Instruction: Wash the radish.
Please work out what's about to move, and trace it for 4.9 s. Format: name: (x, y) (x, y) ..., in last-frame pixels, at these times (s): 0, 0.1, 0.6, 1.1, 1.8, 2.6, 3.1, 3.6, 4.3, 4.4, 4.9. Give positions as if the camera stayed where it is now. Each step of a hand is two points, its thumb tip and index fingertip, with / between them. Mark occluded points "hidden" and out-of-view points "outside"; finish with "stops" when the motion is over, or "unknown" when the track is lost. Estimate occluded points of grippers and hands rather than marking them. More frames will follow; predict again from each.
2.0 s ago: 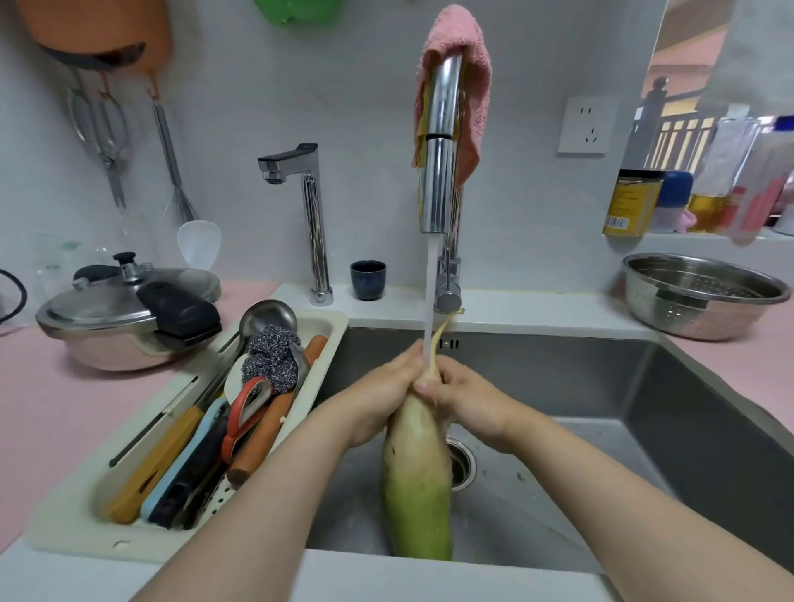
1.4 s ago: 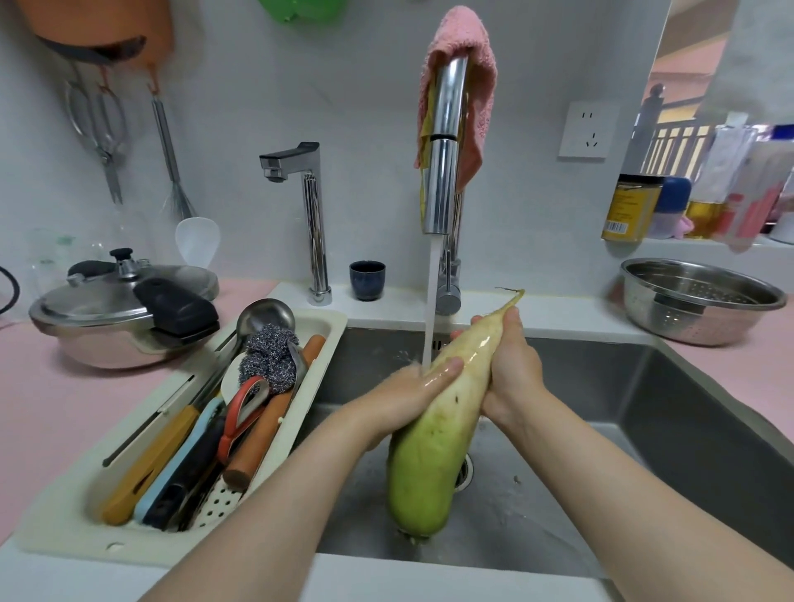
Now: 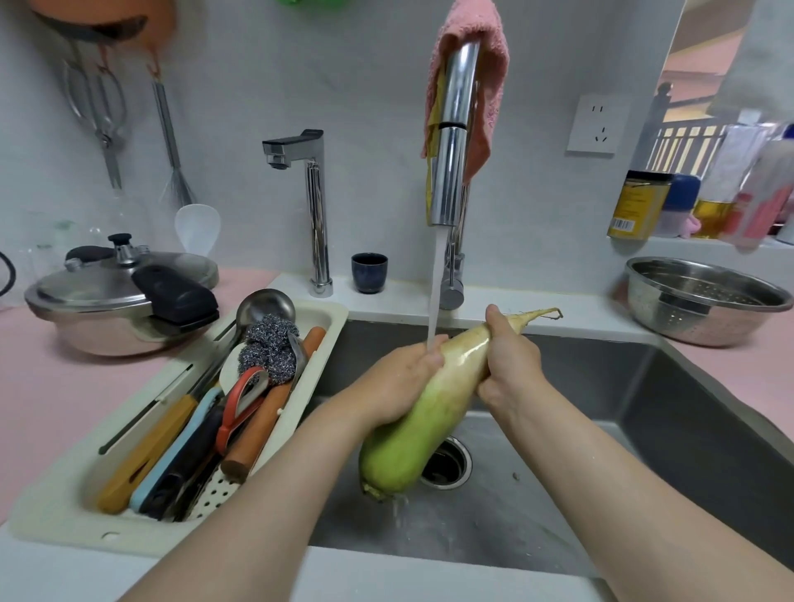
left hand: (442, 351)/(451, 334) (441, 345)/(448, 337) (427, 378)/(460, 347) (423, 381)/(458, 345) (420, 387)/(464, 349) (429, 354)/(436, 372) (475, 352)/(472, 366) (441, 383)/(456, 373) (432, 399)/(457, 380) (450, 420)/(454, 389) (434, 367)/(443, 376)
right hand: (481, 306)/(476, 324) (476, 305)/(472, 324) (469, 303)/(467, 320) (467, 303)/(466, 317) (468, 302)/(467, 317) (489, 300)/(484, 318) (485, 300)/(479, 317) (475, 308)/(467, 323) (478, 307)/(470, 322) (483, 307)/(476, 322) (473, 329)/(466, 347)

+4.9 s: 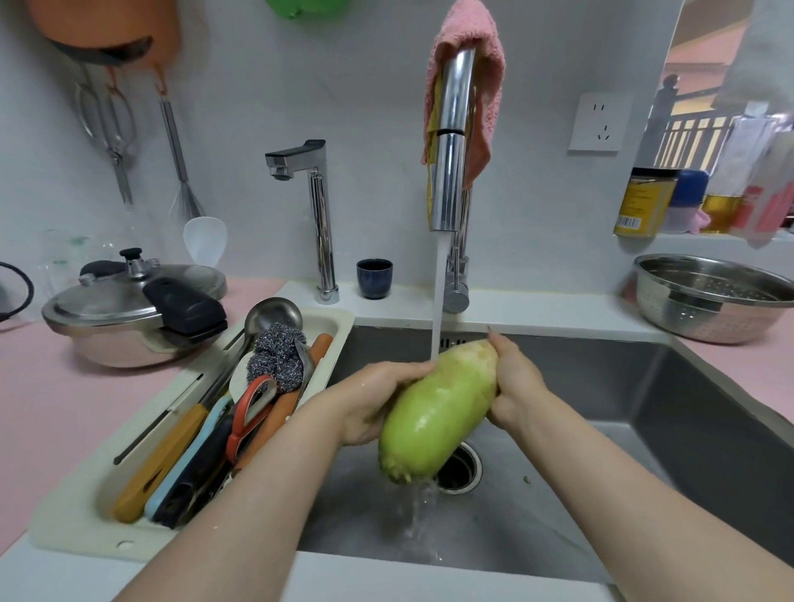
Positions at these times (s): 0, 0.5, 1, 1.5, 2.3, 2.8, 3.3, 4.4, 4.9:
green and white radish: (440, 407) (417, 416) (450, 416) (421, 443) (430, 412) (449, 381) (458, 367) (436, 412) (450, 427)
left hand: (440, 371)/(449, 381) (436, 385)/(422, 408) (418, 322)/(440, 321) (424, 336)/(440, 324) (431, 329)/(448, 339) (452, 331)/(473, 366) (447, 343)/(437, 323) (438, 329)/(441, 307) unknown
right hand: (478, 332)/(472, 351) (427, 452)/(395, 379) (421, 390)/(434, 341) (423, 364)/(430, 344) (453, 321)/(452, 327) (511, 313)/(467, 331) (473, 334)/(442, 346) (453, 303)/(437, 324) (467, 310)/(432, 347)

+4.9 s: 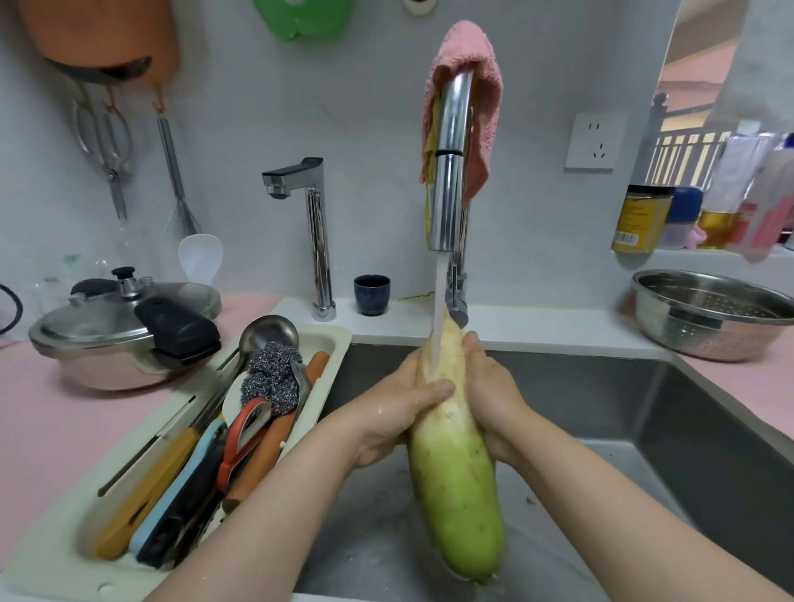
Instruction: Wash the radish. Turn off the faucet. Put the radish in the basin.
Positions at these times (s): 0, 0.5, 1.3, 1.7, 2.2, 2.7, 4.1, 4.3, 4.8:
green and white radish: (452, 453) (431, 423) (439, 532) (449, 550) (453, 503) (453, 503) (583, 435) (672, 383) outside
right hand: (467, 330)/(432, 367) (420, 454)/(415, 391) (470, 577)/(432, 497) (461, 533)/(435, 473) (455, 300)/(458, 271) (458, 278)/(453, 295) (560, 467)/(562, 416) (602, 427)/(626, 371) (731, 319)/(754, 275)

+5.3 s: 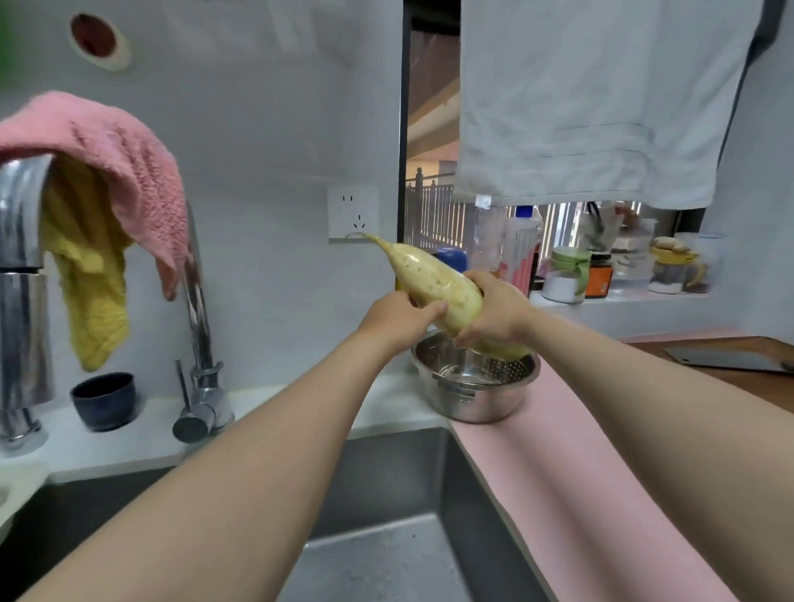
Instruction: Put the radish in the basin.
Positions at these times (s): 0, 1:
green and white radish: (449, 298) (441, 345)
left hand: (446, 301)/(429, 310) (430, 360)/(419, 310)
right hand: (451, 346)/(456, 281) (442, 341)/(457, 304)

